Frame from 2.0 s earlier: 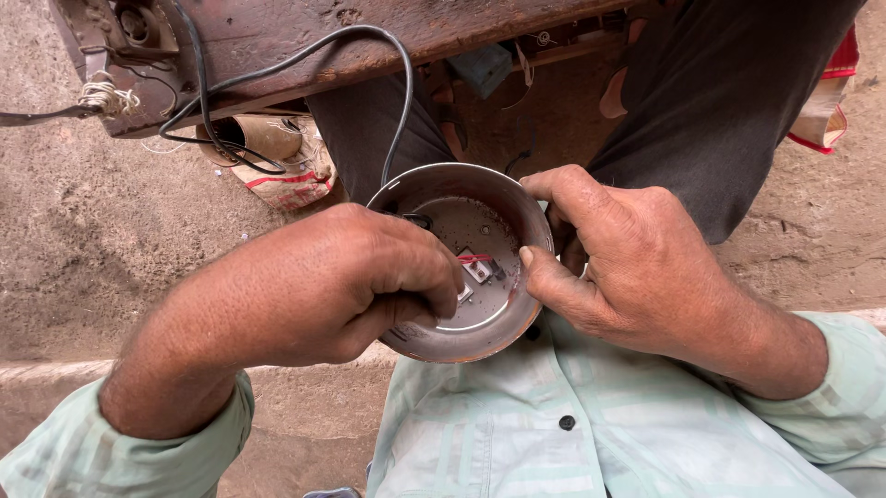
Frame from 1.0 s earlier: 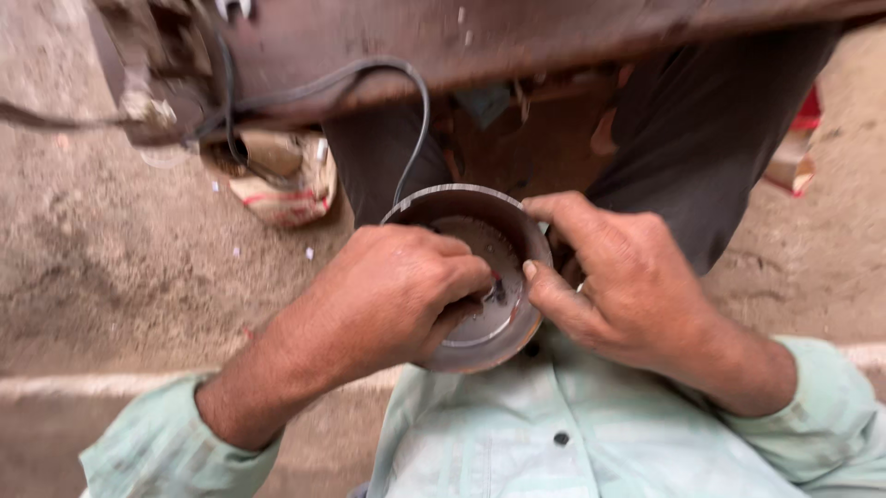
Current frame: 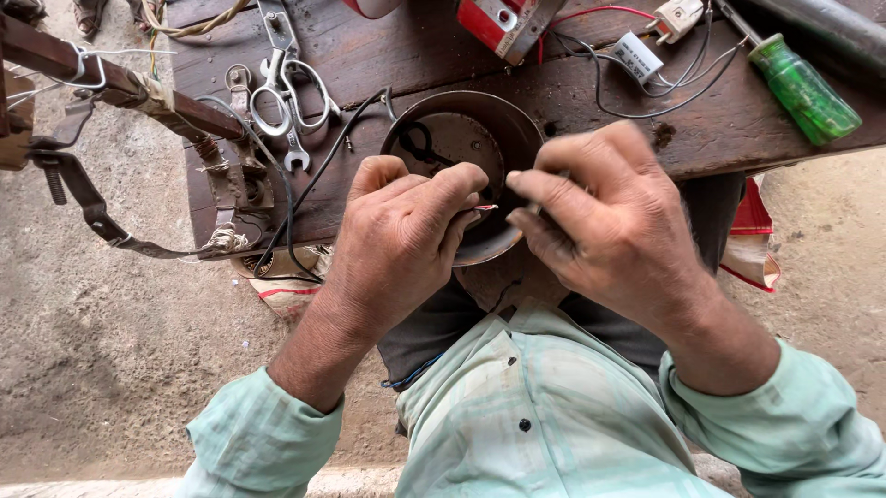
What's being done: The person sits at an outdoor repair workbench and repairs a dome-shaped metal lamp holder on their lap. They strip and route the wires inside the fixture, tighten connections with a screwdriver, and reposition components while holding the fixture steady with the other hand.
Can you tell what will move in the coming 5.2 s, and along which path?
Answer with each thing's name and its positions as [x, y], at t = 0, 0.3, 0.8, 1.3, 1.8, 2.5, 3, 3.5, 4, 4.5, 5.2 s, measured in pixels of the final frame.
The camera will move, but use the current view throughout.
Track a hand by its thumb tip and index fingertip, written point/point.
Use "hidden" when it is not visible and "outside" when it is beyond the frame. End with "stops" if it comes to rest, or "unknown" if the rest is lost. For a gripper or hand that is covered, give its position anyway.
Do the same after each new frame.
left hand: [474, 212]/[477, 182] [471, 218]/[472, 196] [458, 222]/[475, 194] [455, 227]/[464, 223] [457, 223]/[467, 225] [468, 226]/[467, 216] [466, 223]/[465, 209] [467, 213]/[468, 196] [458, 211]/[466, 197] [467, 213]/[468, 196] [457, 216]/[455, 179]
right hand: [516, 216]/[514, 177] [502, 232]/[493, 208] [496, 233]/[499, 216] [486, 239]/[487, 211] [494, 233]/[502, 224] [496, 228]/[490, 214] [491, 229]/[489, 202] [493, 216]/[498, 191] [501, 226]/[490, 200] [489, 222]/[499, 210] [503, 210]/[486, 185]

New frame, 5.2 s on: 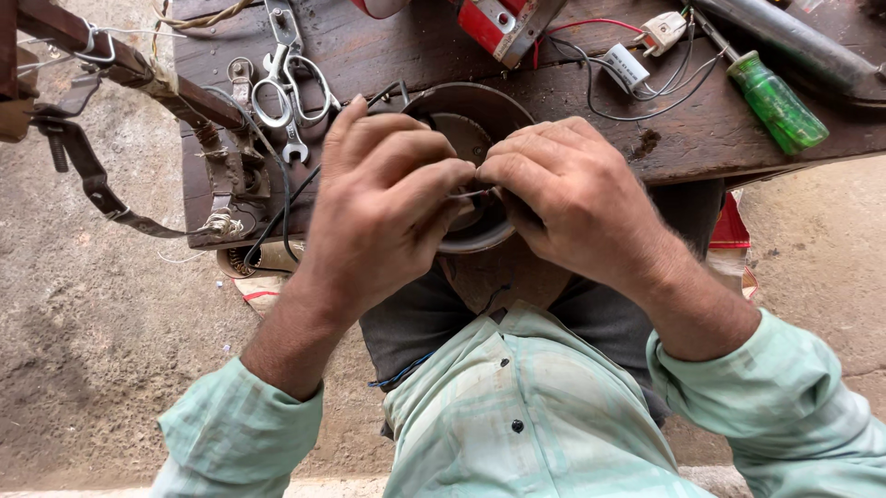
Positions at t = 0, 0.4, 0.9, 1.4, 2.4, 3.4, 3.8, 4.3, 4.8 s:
round metal lamp housing with cord: [464, 166] [460, 166] [437, 170] [430, 170] [447, 169] [455, 167] stops
left hand: [461, 205]/[461, 166] [430, 230]/[370, 169] [397, 144]/[392, 95] [409, 139]/[379, 82] [419, 152]/[402, 94] [428, 151]/[410, 87] stops
right hand: [506, 201]/[490, 173] [504, 196]/[459, 183] [493, 186]/[442, 184] [443, 172]/[429, 160] [435, 147]/[436, 124] [433, 142]/[434, 116] [431, 144]/[432, 116] [426, 143]/[428, 120] [449, 160]/[440, 125]

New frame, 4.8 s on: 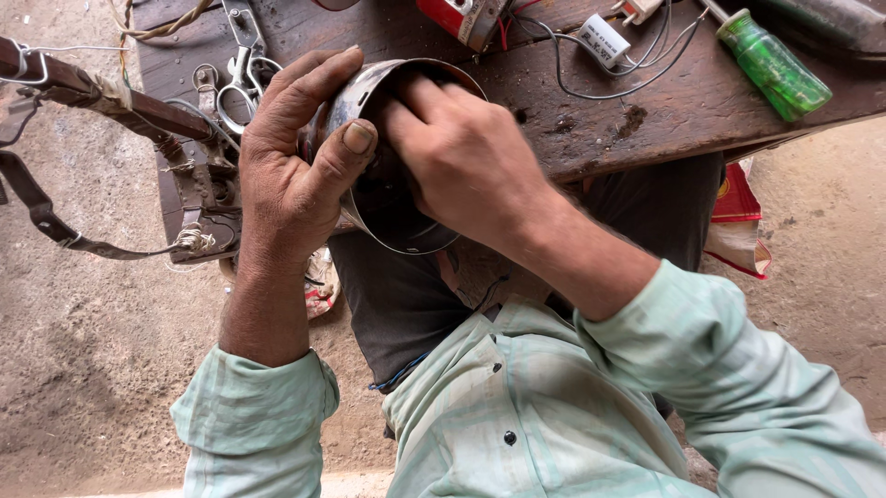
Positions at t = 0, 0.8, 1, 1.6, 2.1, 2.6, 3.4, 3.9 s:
round metal lamp housing with cord: [401, 155] [394, 146] [390, 148] [378, 152] stops
yellow-handled screwdriver: outside outside outside [364, 170] [347, 170] [344, 165] stops
left hand: [370, 137]/[351, 72] [350, 114]/[332, 58] [347, 119]/[325, 61] [317, 139]/[308, 71] [325, 143]/[315, 71] stops
right hand: [401, 148]/[385, 109] outside unknown

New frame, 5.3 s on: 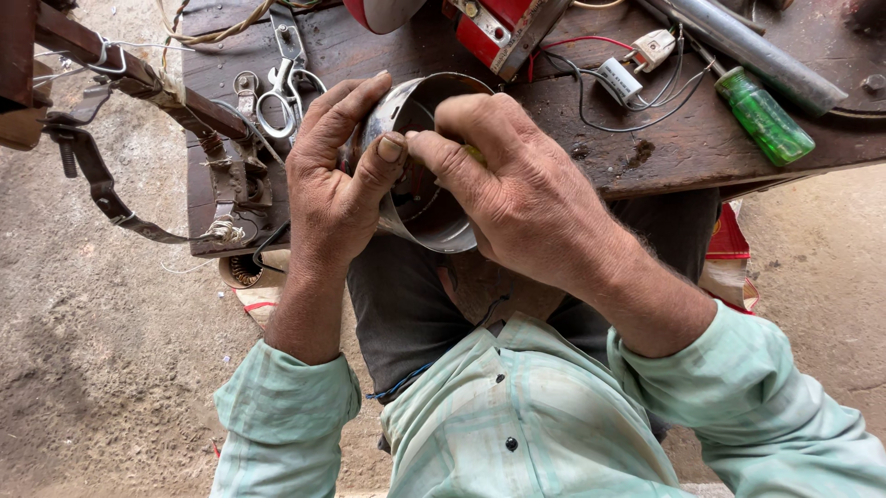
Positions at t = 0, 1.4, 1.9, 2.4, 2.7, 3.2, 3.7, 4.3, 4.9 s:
round metal lamp housing with cord: [433, 162] [442, 164] [441, 164] [443, 166] [443, 165] [405, 173] [407, 169] [412, 174] [428, 168]
yellow-handled screwdriver: [464, 152] [438, 157] [435, 158] [430, 160] [439, 161] [694, 47] [702, 55] stops
left hand: [399, 147]/[383, 84] [400, 158]/[384, 97] [394, 156]/[381, 98] [401, 155]/[383, 102] [403, 149]/[386, 94] [328, 173]/[332, 117] [356, 171]/[338, 111] [358, 181]/[343, 117] [364, 209]/[336, 143]
right hand: [446, 186]/[420, 136] [435, 174]/[438, 129] [446, 175]/[449, 133] [431, 173]/[447, 136] [439, 181]/[456, 138] [702, 42]/[719, 19] [408, 171]/[402, 154] [407, 169]/[388, 135] [565, 161]/[569, 147]

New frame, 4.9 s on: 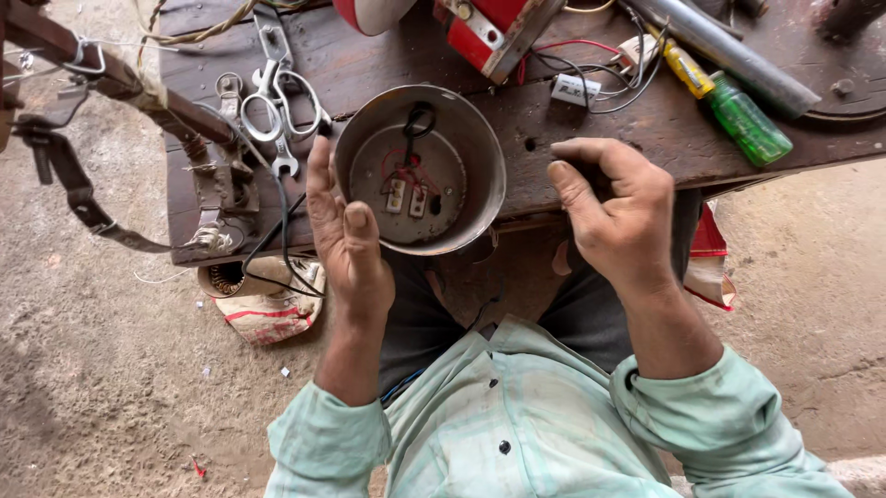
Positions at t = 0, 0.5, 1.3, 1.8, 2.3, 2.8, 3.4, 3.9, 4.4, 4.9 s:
white capacitor with grey wires: [574, 90] [574, 90] [574, 90] [592, 79] [645, 115] [603, 144] [534, 194] [528, 195] [526, 186] [525, 183]
left hand: [354, 212]/[323, 145] [369, 233]/[332, 157] [404, 248]/[332, 157] [369, 247]/[292, 163] [567, 174]/[548, 118] [543, 167]/[548, 87] [496, 189]/[480, 136] [464, 180]/[453, 169] [472, 182]/[458, 137] [492, 158]/[487, 148]
right hand: [554, 163]/[557, 149] [550, 191]/[552, 179] [678, 103]/[684, 91] [644, 82]/[634, 70] [582, 161]/[593, 143] [541, 191]/[550, 175] [491, 197]/[502, 178] [498, 193]/[507, 188] [535, 156]/[527, 148] [521, 178]/[518, 156]

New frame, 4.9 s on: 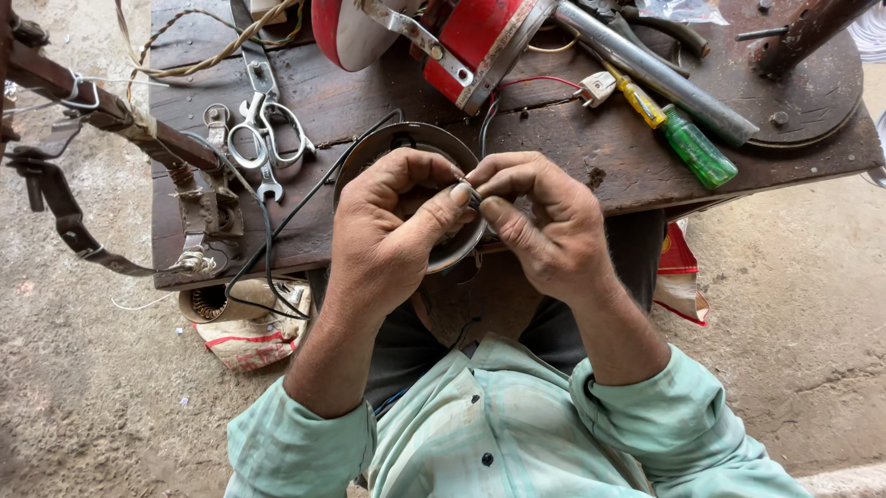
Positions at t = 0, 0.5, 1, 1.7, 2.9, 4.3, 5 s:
round metal lamp housing with cord: [411, 196] [411, 196] [411, 196] [411, 196] [431, 176] [443, 203] [443, 203]
white capacitor with grey wires: [491, 214] [507, 211] [555, 210] [425, 201] [478, 207] [452, 233] [442, 232]
left hand: [464, 192]/[459, 182] [472, 202]/[474, 191] [474, 253]/[465, 237] [400, 226]/[387, 214] [391, 250]/[324, 155] [405, 266]/[375, 227] [416, 258]/[414, 260]
right hand: [490, 209]/[488, 190] [524, 183]/[524, 170] [650, 165]/[632, 164] [455, 231]/[479, 204] [451, 234]/[448, 213] [475, 243]/[464, 221] [469, 242]/[447, 217]

